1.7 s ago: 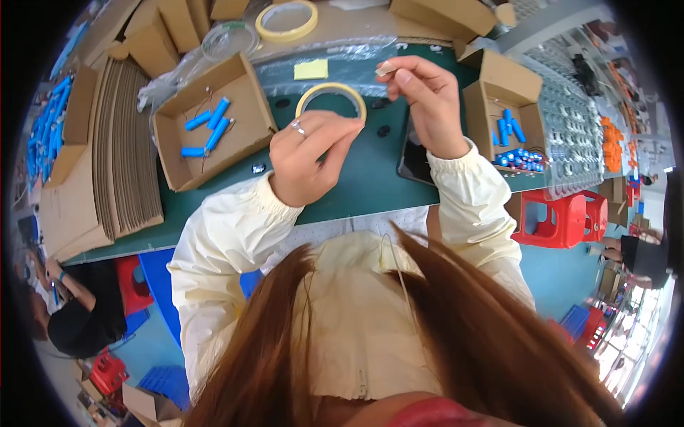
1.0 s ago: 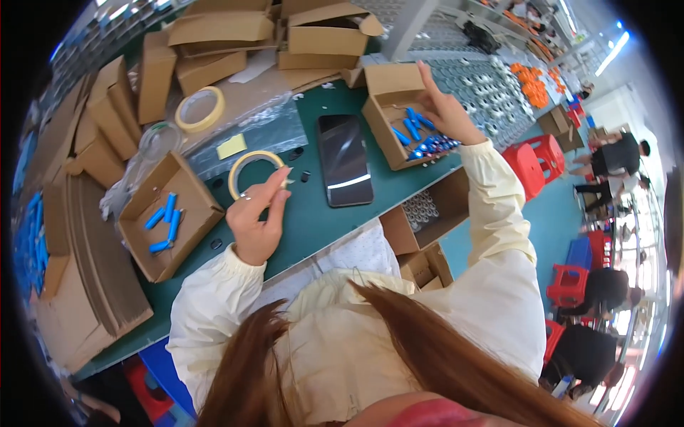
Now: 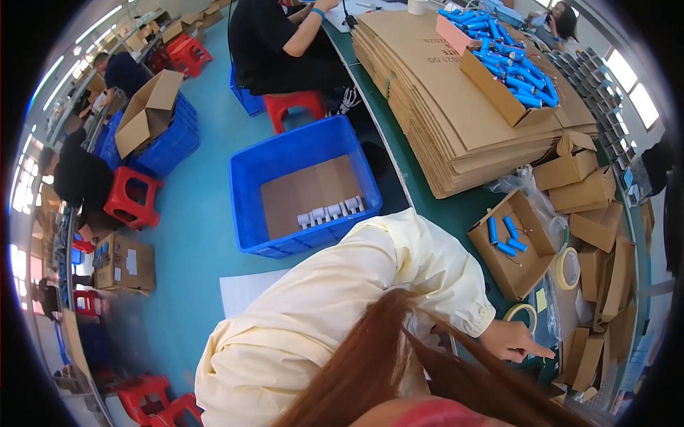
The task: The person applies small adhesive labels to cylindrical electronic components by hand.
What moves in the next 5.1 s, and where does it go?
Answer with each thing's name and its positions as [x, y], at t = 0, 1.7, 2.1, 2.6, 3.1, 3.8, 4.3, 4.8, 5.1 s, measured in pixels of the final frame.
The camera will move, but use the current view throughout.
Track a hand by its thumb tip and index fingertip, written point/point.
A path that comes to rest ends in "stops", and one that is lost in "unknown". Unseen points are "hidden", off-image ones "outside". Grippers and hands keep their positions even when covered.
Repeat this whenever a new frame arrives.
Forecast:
blue cylindrical battery with wires: hidden [537, 338] [529, 334] stops
small piece of masking tape: hidden hidden [546, 346] [544, 343] [538, 341] [530, 346] [532, 356] [528, 345] [528, 342]
left hand: [516, 359]/[553, 351] [531, 351]/[564, 316] [522, 336]/[555, 294] [523, 334]/[553, 291] [518, 336]/[553, 296] [519, 336]/[555, 302] [519, 340]/[553, 300] [521, 339]/[552, 302] [520, 333]/[558, 308]
right hand: [543, 346]/[549, 342] [549, 357]/[542, 335] [550, 376]/[545, 342] [549, 370]/[543, 340] [536, 361]/[537, 341] [528, 348]/[537, 343] [529, 355]/[539, 350] [526, 350]/[535, 343] [526, 346]/[537, 340]

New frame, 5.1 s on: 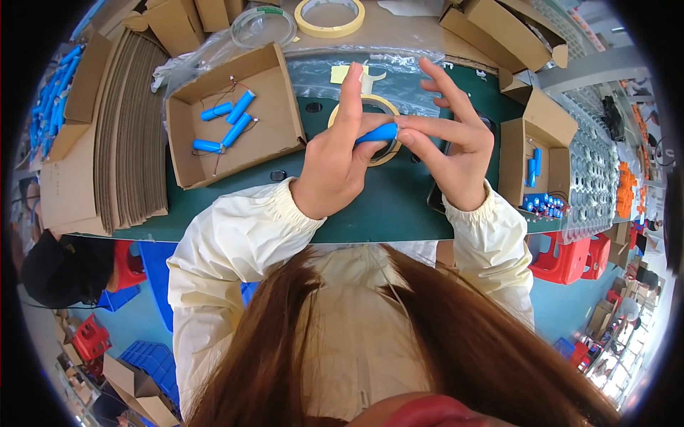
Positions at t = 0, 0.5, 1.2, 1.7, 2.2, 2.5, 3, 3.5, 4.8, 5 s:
blue cylindrical battery with wires: [377, 133] [380, 136] [376, 136] [375, 135] [375, 133] [378, 123] [232, 107] [239, 107] [243, 136] [243, 136]
short strip of masking tape: [369, 79] [367, 80] [352, 72] [358, 71] [354, 65] [348, 57] [178, 66] hidden hidden [410, 119]
left hand: [374, 137]/[352, 64] [380, 142]/[344, 66] [377, 143]/[331, 65] [375, 141]/[335, 64] [382, 140]/[332, 61] [378, 132]/[322, 52] [244, 114]/[163, 70] [244, 121]/[196, 59] [408, 141]/[409, 130] [405, 134]/[404, 121]
right hand: [402, 136]/[401, 116] [403, 137]/[397, 120] [414, 129]/[409, 112] [398, 133]/[391, 111] [400, 130]/[389, 115] [399, 130]/[377, 124] [374, 157]/[350, 159] [373, 155]/[346, 149] [404, 126]/[402, 110] [407, 118]/[405, 104]

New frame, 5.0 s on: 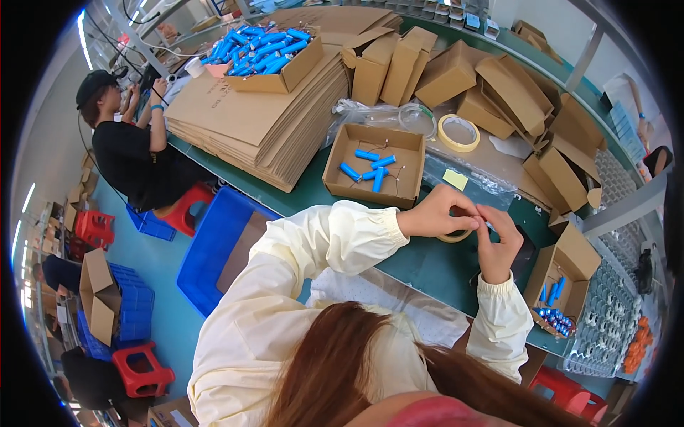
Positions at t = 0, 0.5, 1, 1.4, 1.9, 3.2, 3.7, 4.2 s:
short strip of masking tape: [480, 219] hidden hidden hidden [465, 219] [464, 224] [458, 228] hidden
left hand: [474, 227]/[476, 220] [464, 228]/[469, 221] [461, 228]/[471, 221] [459, 225]/[469, 213] [459, 222]/[461, 217] [463, 219]/[468, 212] [457, 225]/[458, 223] [451, 217]/[451, 222]
right hand: [478, 217]/[481, 207] [471, 220]/[474, 218] [472, 221]/[475, 220] [468, 220]/[471, 217] [471, 221]/[476, 221] [468, 228]/[470, 230] [464, 231]/[465, 230] [455, 230]/[461, 233]

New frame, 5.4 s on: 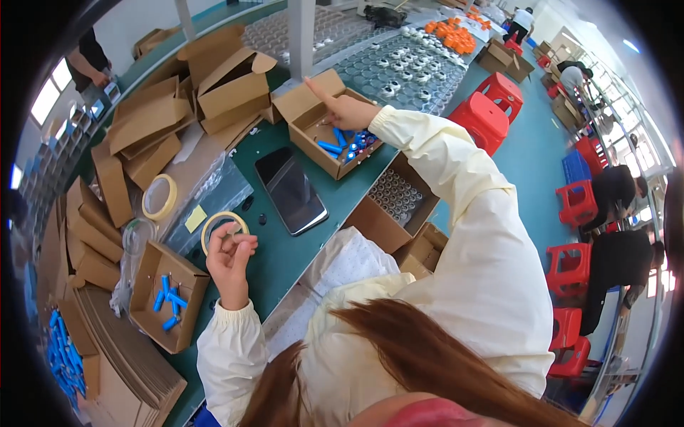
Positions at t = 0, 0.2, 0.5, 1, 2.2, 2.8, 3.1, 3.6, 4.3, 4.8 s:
blue cylindrical battery with wires: [339, 137] [339, 137] [348, 131] [312, 143] [251, 239] [249, 243] [249, 243] [257, 242] [221, 245] [175, 269]
short strip of masking tape: [234, 234] [236, 229] [237, 229] [204, 216] [193, 218] [197, 216] [212, 218] [206, 225] [160, 239] [127, 276]
small piece of masking tape: [307, 80] [312, 81] [318, 78] [364, 56] [254, 235] [256, 236] [253, 236] [262, 235] hidden hidden
left hand: [245, 241]/[235, 223] [244, 238]/[234, 221] [245, 238]/[234, 221] [264, 247]/[206, 213] [258, 245]/[186, 223] [257, 245]/[190, 222] [254, 246]/[206, 227] [258, 245]/[216, 225] [225, 245]/[159, 242] [157, 279]/[126, 276]
right hand: [326, 122]/[308, 77] [334, 120]/[314, 77] [339, 113]/[318, 72] [330, 120]/[364, 59] [266, 233]/[258, 233] [265, 233]/[259, 231] [262, 237]/[250, 229] [268, 245]/[247, 219] [224, 237]/[212, 230] [243, 250]/[231, 247]

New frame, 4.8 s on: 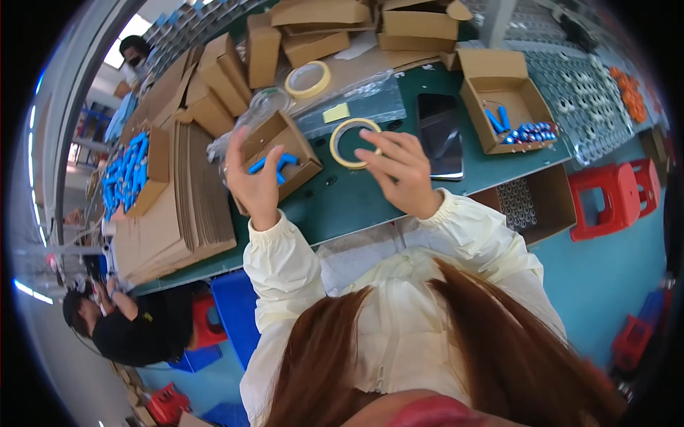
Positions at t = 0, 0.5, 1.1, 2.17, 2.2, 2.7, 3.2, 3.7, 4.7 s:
blue cylindrical battery with wires: [503, 117] [503, 117] [503, 117] [503, 117] [503, 117] [503, 104] [417, 142] [345, 145] [333, 149]
short strip of masking tape: [243, 130] [367, 180] hidden hidden hidden hidden [344, 114] [304, 111] [290, 122]
small piece of masking tape: hidden hidden hidden hidden hidden [483, 41] [391, 52] [340, 86] [346, 130]
left hand: [271, 146]/[242, 130] [359, 185]/[363, 173] [372, 185]/[381, 176] [376, 156]/[378, 142] [375, 157]/[378, 142] [366, 158]/[366, 131] [374, 159]/[346, 110] [355, 149]/[308, 110] [342, 148]/[288, 119]
right hand: [370, 163]/[362, 153] [379, 178]/[369, 160] [392, 177]/[384, 173] [508, 112]/[506, 59] [502, 114]/[498, 60] [505, 94]/[489, 48] [410, 129]/[402, 64] [361, 129]/[348, 84] [350, 126]/[346, 127]

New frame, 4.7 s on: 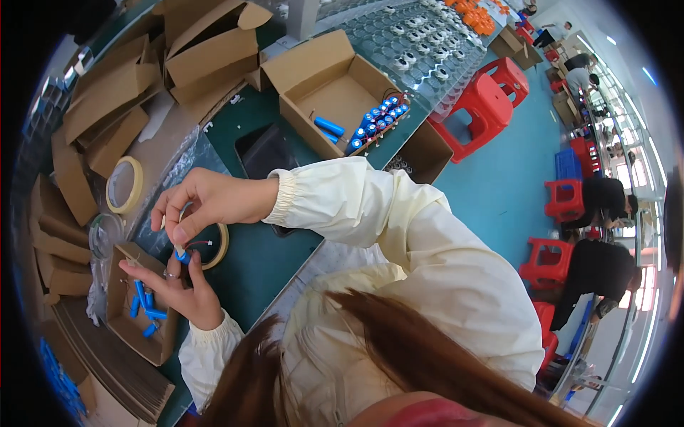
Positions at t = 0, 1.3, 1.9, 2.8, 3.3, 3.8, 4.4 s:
blue cylindrical battery with wires: [183, 256] [210, 251] [206, 255] [182, 276] hidden hidden hidden
small piece of masking tape: [180, 249] [204, 250] [207, 250] hidden hidden hidden hidden
left hand: [190, 253]/[126, 258] [215, 256]/[139, 256] [207, 257]/[138, 260] [184, 259]/[130, 260] [190, 255]/[136, 245] [183, 246]/[129, 240] [181, 240]/[124, 232]
right hand: [180, 242]/[178, 243] [201, 240]/[205, 243] [210, 243]/[200, 241] [192, 270]/[189, 266] [187, 267]/[178, 260] [189, 266]/[182, 267] [178, 244]/[166, 235]

